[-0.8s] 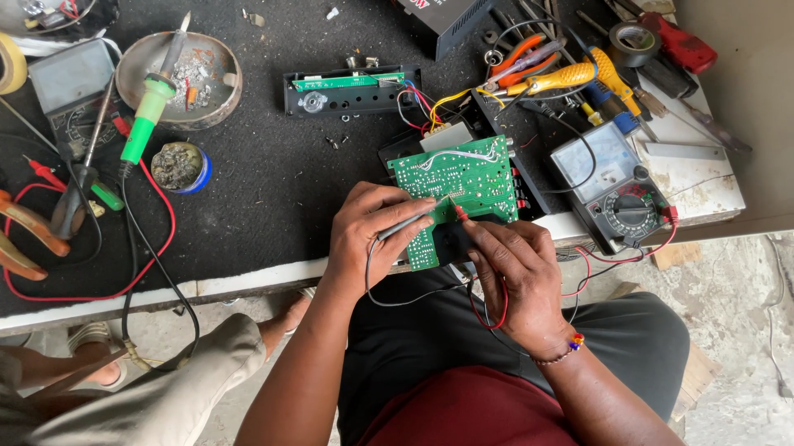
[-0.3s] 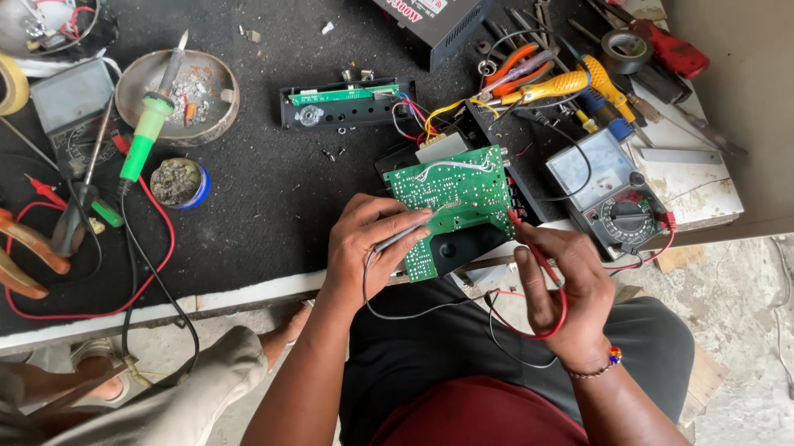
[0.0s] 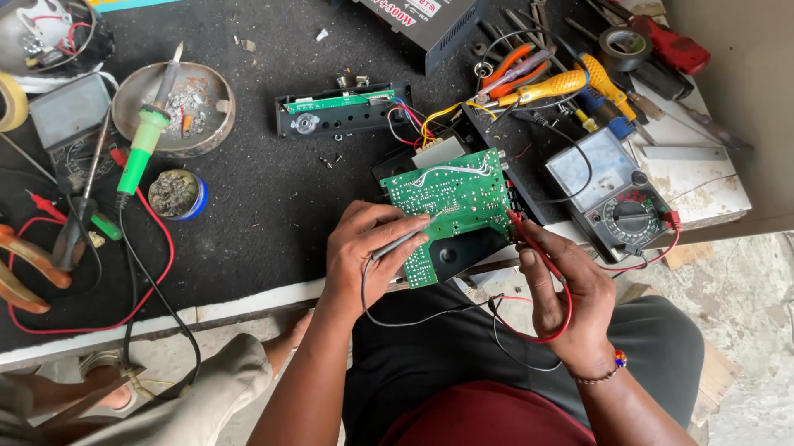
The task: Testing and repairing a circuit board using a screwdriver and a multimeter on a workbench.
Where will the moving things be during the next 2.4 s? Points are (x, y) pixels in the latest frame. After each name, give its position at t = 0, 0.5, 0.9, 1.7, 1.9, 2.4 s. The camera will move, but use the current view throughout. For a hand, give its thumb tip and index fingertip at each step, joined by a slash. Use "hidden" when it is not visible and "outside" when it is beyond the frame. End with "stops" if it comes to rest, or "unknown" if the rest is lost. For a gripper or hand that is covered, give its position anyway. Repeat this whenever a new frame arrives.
red multimeter probe: (521, 229) (517, 227) (515, 228) (512, 226) (512, 225) (561, 222)
gray multimeter probe: (396, 243) (396, 244) (396, 243) (396, 243) (396, 244) (371, 237)
left hand: (425, 234)/(428, 216) (425, 235)/(429, 216) (424, 234)/(428, 217) (424, 234)/(429, 215) (424, 234)/(429, 215) (400, 225)/(396, 205)
right hand: (527, 250)/(522, 227) (527, 249)/(522, 227) (524, 249)/(519, 226) (518, 249)/(512, 227) (518, 249)/(513, 227) (527, 254)/(545, 233)

